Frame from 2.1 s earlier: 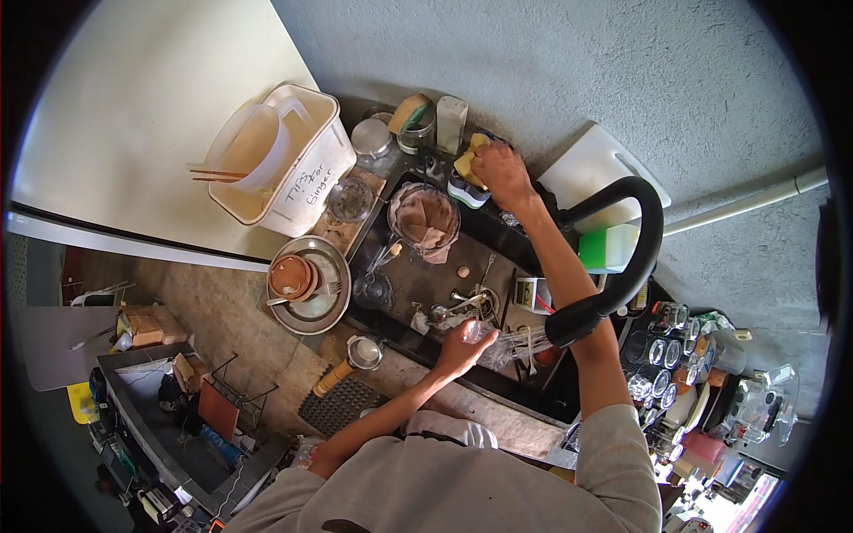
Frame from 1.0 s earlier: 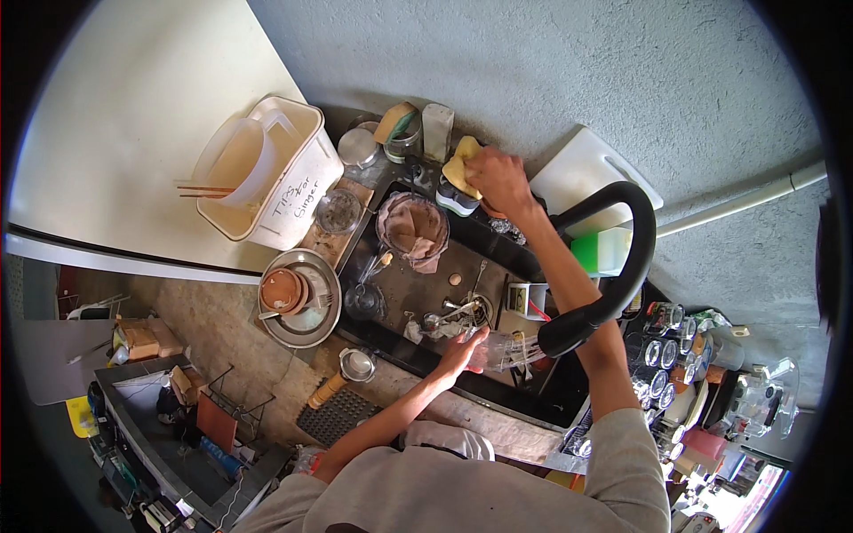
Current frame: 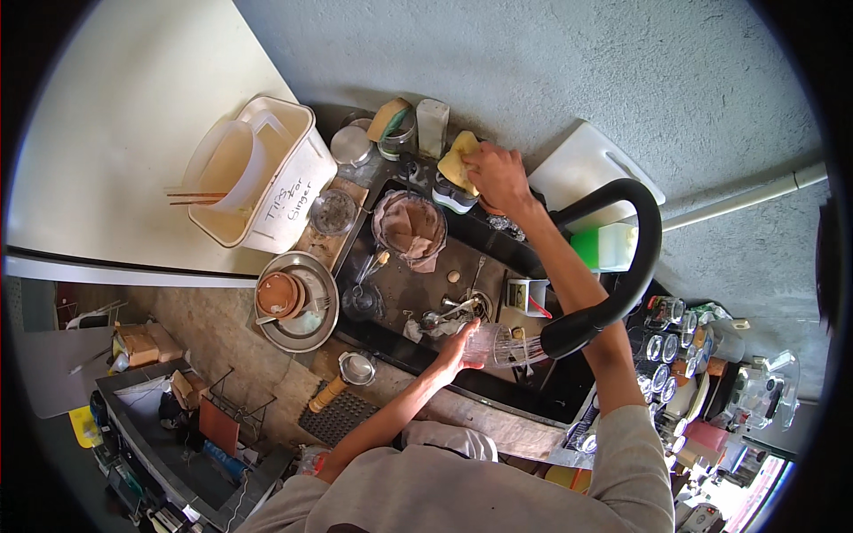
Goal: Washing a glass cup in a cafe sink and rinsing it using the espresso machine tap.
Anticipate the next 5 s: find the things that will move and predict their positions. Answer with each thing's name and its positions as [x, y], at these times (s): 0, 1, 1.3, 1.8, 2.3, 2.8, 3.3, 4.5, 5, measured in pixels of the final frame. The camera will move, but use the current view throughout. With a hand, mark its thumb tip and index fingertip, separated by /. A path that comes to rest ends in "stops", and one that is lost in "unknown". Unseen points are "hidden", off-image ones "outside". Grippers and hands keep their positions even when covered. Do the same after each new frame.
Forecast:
yellow sponge: [458, 161] [511, 353] [521, 339] [502, 345] [503, 346] [500, 346] [499, 361] [487, 358] [512, 353]
clear glass cup: [482, 344] [507, 340] [514, 339] [504, 344] [505, 345] [506, 347] [503, 357] stops
left hand: [474, 321]/[481, 329] [514, 319]/[506, 324] [507, 320]/[507, 316] [503, 313]/[503, 309] [500, 324]/[503, 324] [498, 320]/[498, 318] [505, 330]/[504, 322] [501, 319]/[506, 310] [510, 329]/[503, 319]
right hand: [473, 177]/[466, 164] [512, 348]/[502, 344] [506, 344]/[501, 338] [490, 351]/[492, 339] [496, 348]/[491, 343] [494, 349]/[491, 344] [508, 348]/[498, 343] [498, 336]/[493, 337] [494, 345]/[494, 336]

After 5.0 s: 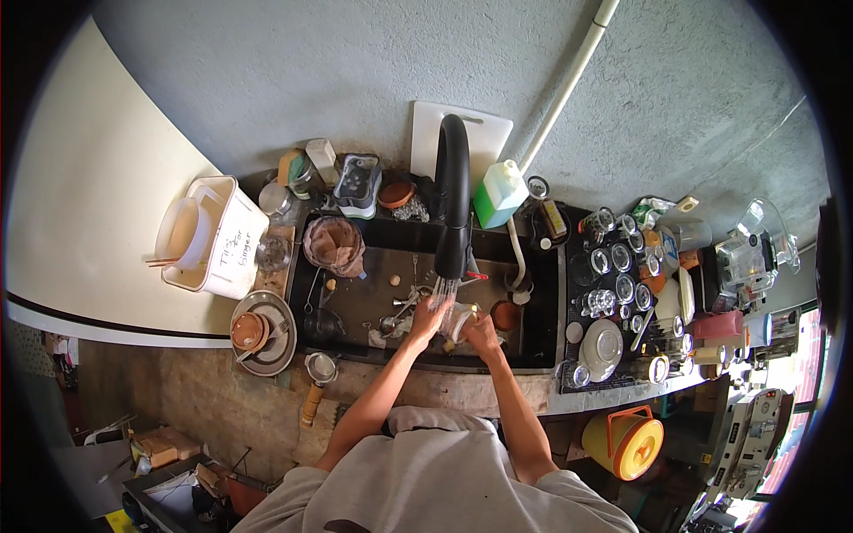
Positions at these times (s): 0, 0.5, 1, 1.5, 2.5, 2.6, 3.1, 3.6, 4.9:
yellow sponge: [467, 324] [461, 348] [479, 319] [463, 345] [486, 312] [485, 314] [472, 322] [462, 301] [435, 320]
clear glass cup: [454, 321] [461, 331] [470, 323] [475, 322] [489, 290] stops
clear glass cup: [321, 324] [321, 324] [321, 324] [321, 324] [326, 323] [327, 322] [342, 301] [445, 335] [436, 318]
left hand: [448, 299]/[442, 295] [460, 308]/[456, 306] [465, 300]/[465, 300] [472, 303]/[470, 297] [318, 306]/[322, 350] [319, 307]/[321, 351] [354, 292]/[331, 314] [436, 314]/[447, 324] [436, 288]/[436, 289]
right hand: [447, 323]/[444, 316] [458, 328]/[452, 327] [470, 325]/[468, 318] [469, 331]/[465, 338] [489, 301]/[484, 306] [490, 307]/[483, 311] [480, 317]/[468, 323] [470, 301]/[470, 295] [441, 314]/[434, 309]

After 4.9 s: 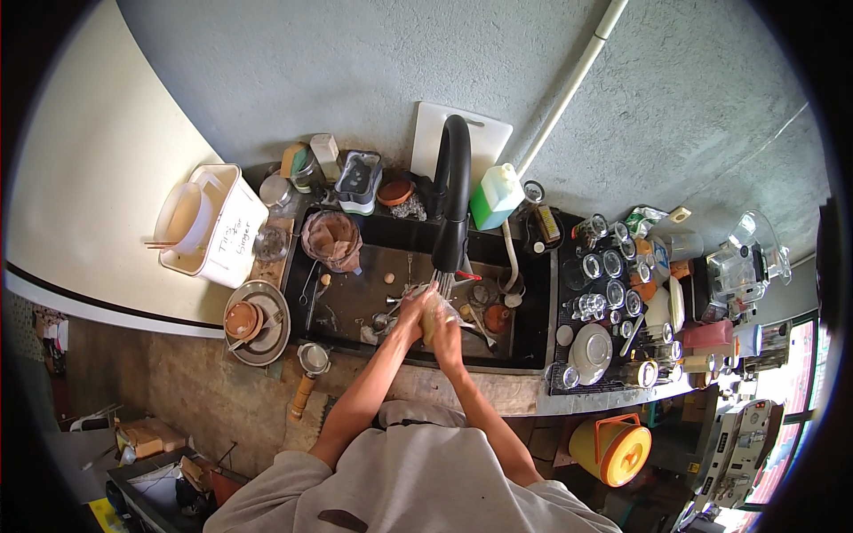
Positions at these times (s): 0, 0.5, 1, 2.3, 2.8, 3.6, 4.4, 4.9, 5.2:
yellow sponge: [432, 317] [433, 315] [441, 311] [444, 313] [448, 317] [444, 339] [437, 339] [477, 325] hidden
left hand: [434, 286]/[433, 287] [428, 292]/[434, 297] [434, 287]/[438, 292] [437, 285]/[440, 289] [434, 287]/[445, 293] [415, 279]/[436, 283] [431, 295]/[440, 297] [440, 309]/[436, 295] [447, 327]/[437, 304]
right hand: [438, 311]/[431, 306] [447, 304]/[437, 301] [452, 307]/[438, 301] [450, 307]/[438, 300] [461, 307]/[449, 300] [436, 312]/[437, 303] [440, 323]/[440, 322] [473, 330]/[477, 330] [433, 304]/[445, 292]

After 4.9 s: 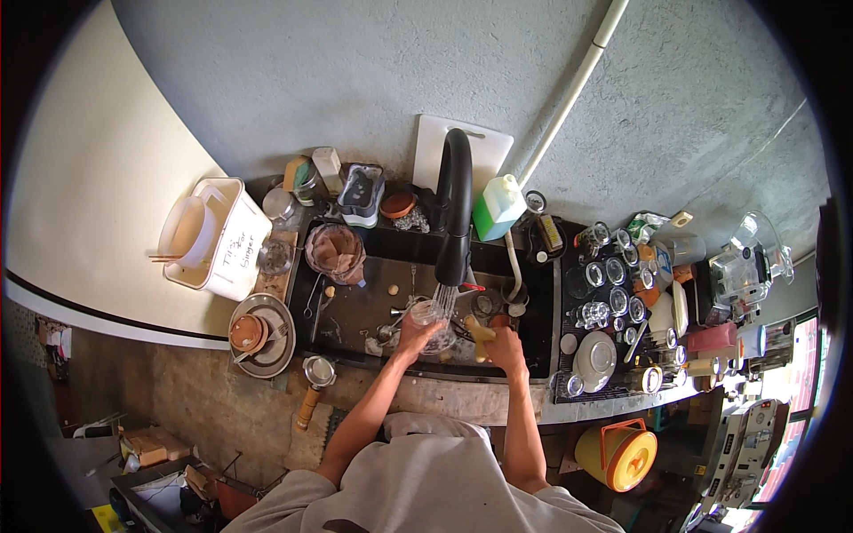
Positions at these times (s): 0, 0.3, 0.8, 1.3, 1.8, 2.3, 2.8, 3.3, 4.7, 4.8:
yellow sponge: [480, 336] hidden hidden hidden [412, 229] [368, 188] stops
clear glass cup: [431, 324] [434, 327] [439, 336] [445, 331] [433, 333] [444, 327] [426, 325] [415, 297] [434, 320] [441, 321]
left hand: [444, 321]/[439, 307] [450, 338]/[440, 316] [449, 348]/[442, 321] [458, 346]/[447, 318] [411, 305]/[439, 318] [440, 305]/[456, 313] [416, 302]/[426, 313] [426, 308]/[400, 268] [449, 331]/[424, 283] [448, 331]/[428, 286]
right hand: [476, 340]/[481, 340] [436, 316]/[448, 304] [429, 312]/[432, 305] [442, 314]/[449, 304] [412, 213]/[407, 205] [420, 225]/[418, 218] [445, 297]/[434, 297] [439, 280]/[422, 281] [442, 320]/[423, 322] [448, 315]/[432, 318]

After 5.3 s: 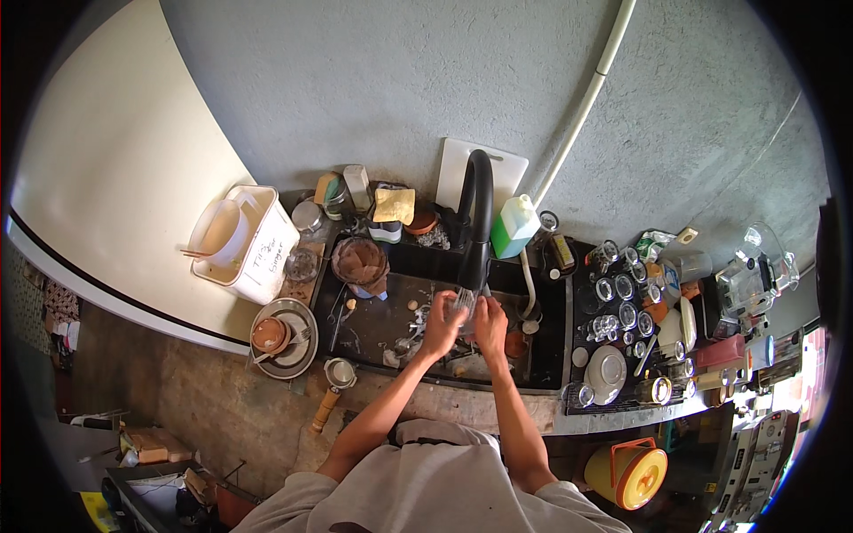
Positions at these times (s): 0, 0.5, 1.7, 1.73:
left hand: [463, 307]/[460, 303] [459, 309]/[450, 297] [438, 302]/[449, 311] [436, 302]/[446, 312]
right hand: [480, 302]/[477, 306] [474, 302]/[472, 303] [452, 309]/[456, 303] [451, 308]/[455, 304]

